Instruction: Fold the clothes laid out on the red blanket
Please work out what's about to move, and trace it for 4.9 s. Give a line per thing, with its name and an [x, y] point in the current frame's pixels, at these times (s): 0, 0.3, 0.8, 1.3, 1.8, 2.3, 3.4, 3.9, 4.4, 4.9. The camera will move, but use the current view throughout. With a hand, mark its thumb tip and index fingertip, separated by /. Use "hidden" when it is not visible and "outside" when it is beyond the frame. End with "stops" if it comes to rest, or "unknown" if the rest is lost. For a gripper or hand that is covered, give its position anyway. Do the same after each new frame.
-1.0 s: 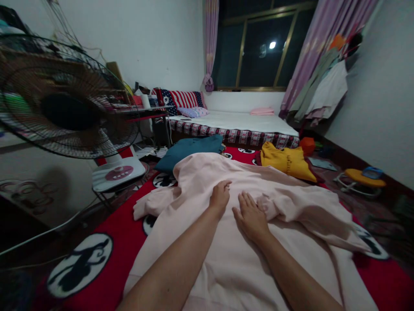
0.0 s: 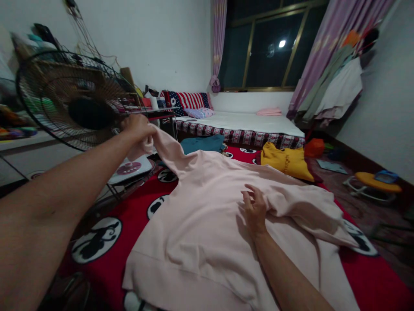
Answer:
pale pink sweatshirt: [230, 218] [238, 229] [232, 230] [231, 231] [243, 230] [245, 223] [246, 218] [253, 219] [251, 222] [256, 233]
left hand: [161, 128]/[155, 132] [245, 214]/[265, 195] [165, 231]/[167, 210] [160, 234]/[165, 215] [197, 238]/[205, 212] [230, 295]/[242, 265] [229, 209]/[228, 193] [231, 210]/[232, 195] stops
right hand: [245, 192]/[245, 185] [280, 190]/[269, 185] unknown

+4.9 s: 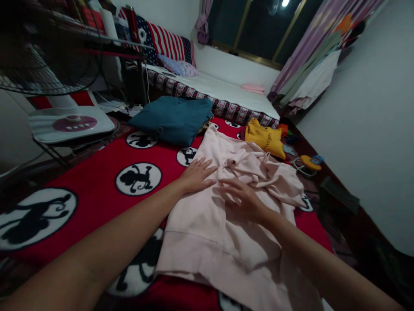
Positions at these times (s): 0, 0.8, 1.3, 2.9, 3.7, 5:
pale pink sweatshirt: [230, 203] [230, 203] [238, 198] [243, 198] [235, 187] [232, 195]
left hand: [216, 181]/[217, 168] [227, 175]/[225, 162] [226, 175]/[226, 163] [213, 153]/[210, 146] [219, 146]/[222, 145] [218, 161]/[216, 150]
right hand: [227, 198]/[216, 191] [267, 174]/[269, 163] [293, 165]/[295, 157] [329, 105]/[317, 103] [198, 222]/[192, 224] [247, 177]/[247, 169]

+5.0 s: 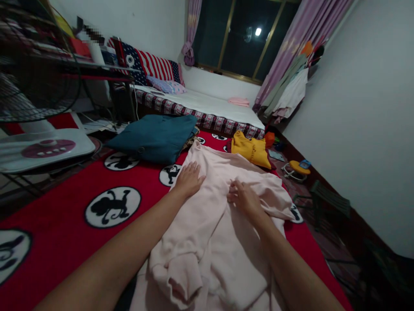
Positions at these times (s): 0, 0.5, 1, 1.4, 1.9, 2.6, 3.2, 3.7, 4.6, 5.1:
pale pink sweatshirt: [221, 212] [219, 212] [219, 212] [221, 212] [219, 213] [226, 217] [226, 218] [223, 225] stops
left hand: [204, 176]/[201, 166] [207, 178]/[205, 166] [202, 198]/[206, 183] [180, 256]/[199, 228] [161, 288]/[181, 289] [214, 206]/[219, 196] [217, 201]/[218, 187] [222, 208]/[229, 204] [206, 195]/[218, 185] [205, 176]/[217, 171]
right hand: [234, 192]/[233, 183] [215, 186]/[216, 170] [213, 208]/[210, 192] [208, 249]/[198, 248] [209, 243]/[200, 244] [209, 259]/[207, 261] [278, 186]/[283, 187] [286, 137]/[274, 139] [276, 310]/[281, 267] [295, 268]/[299, 281]

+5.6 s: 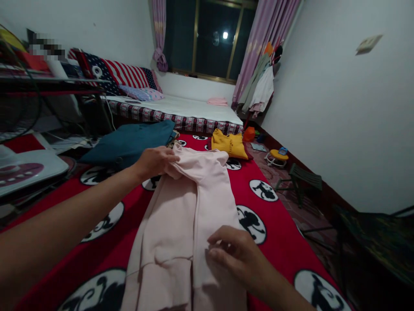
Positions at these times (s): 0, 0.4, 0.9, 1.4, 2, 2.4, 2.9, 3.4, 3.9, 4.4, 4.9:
pale pink sweatshirt: [193, 212] [190, 205] [194, 198] [200, 197] [201, 196] [203, 196] [203, 198] [193, 207] [185, 204] [187, 203] [194, 205]
left hand: [170, 162]/[178, 161] [175, 185]/[167, 184] [202, 169]/[206, 166] [204, 173]/[209, 174] [203, 174]/[209, 175] [204, 172]/[210, 170] [200, 171]/[203, 162] [198, 168]/[205, 160] [170, 163]/[157, 165] [145, 115]/[141, 109] [185, 253]/[184, 258]
right hand: [210, 250]/[209, 243] [197, 211]/[199, 192] [205, 207]/[203, 193] [223, 160]/[220, 153] [224, 171]/[216, 173] [221, 148]/[221, 145] [207, 164]/[207, 158] [192, 184]/[192, 171] [191, 180]/[193, 171] [210, 168]/[207, 164] [219, 164]/[213, 168]

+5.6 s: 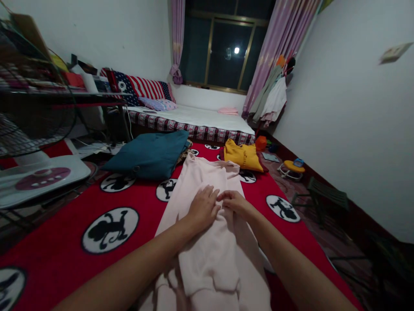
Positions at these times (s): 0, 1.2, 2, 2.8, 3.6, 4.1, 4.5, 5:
pale pink sweatshirt: [212, 225] hidden [207, 230] [207, 233] [209, 228] [206, 227] stops
left hand: [219, 204]/[221, 191] [229, 224]/[232, 210] [209, 197]/[215, 195] outside/[195, 306] [161, 235]/[164, 232] [161, 205]/[169, 198] [207, 263]/[215, 261] [217, 268]/[224, 262]

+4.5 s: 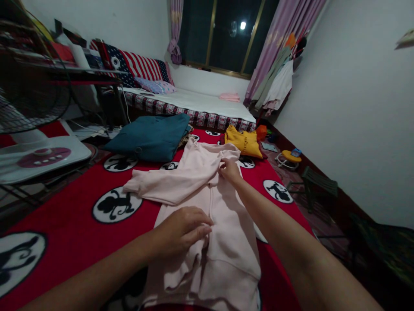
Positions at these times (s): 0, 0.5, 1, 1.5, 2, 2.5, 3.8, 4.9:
pale pink sweatshirt: [206, 203] [205, 204] [203, 202] [205, 199] [211, 203] [209, 205] [211, 201] [211, 196]
left hand: [209, 230]/[215, 229] [217, 234]/[223, 230] [206, 248]/[212, 229] [202, 237]/[220, 220] [215, 235]/[224, 240] [224, 211]/[228, 204] [233, 253]/[220, 248] [223, 213]/[229, 189]
right hand: [222, 170]/[218, 162] [215, 164]/[214, 158] [229, 147]/[226, 146] [226, 177]/[224, 173] [258, 278]/[247, 276] [234, 217]/[231, 198] unknown

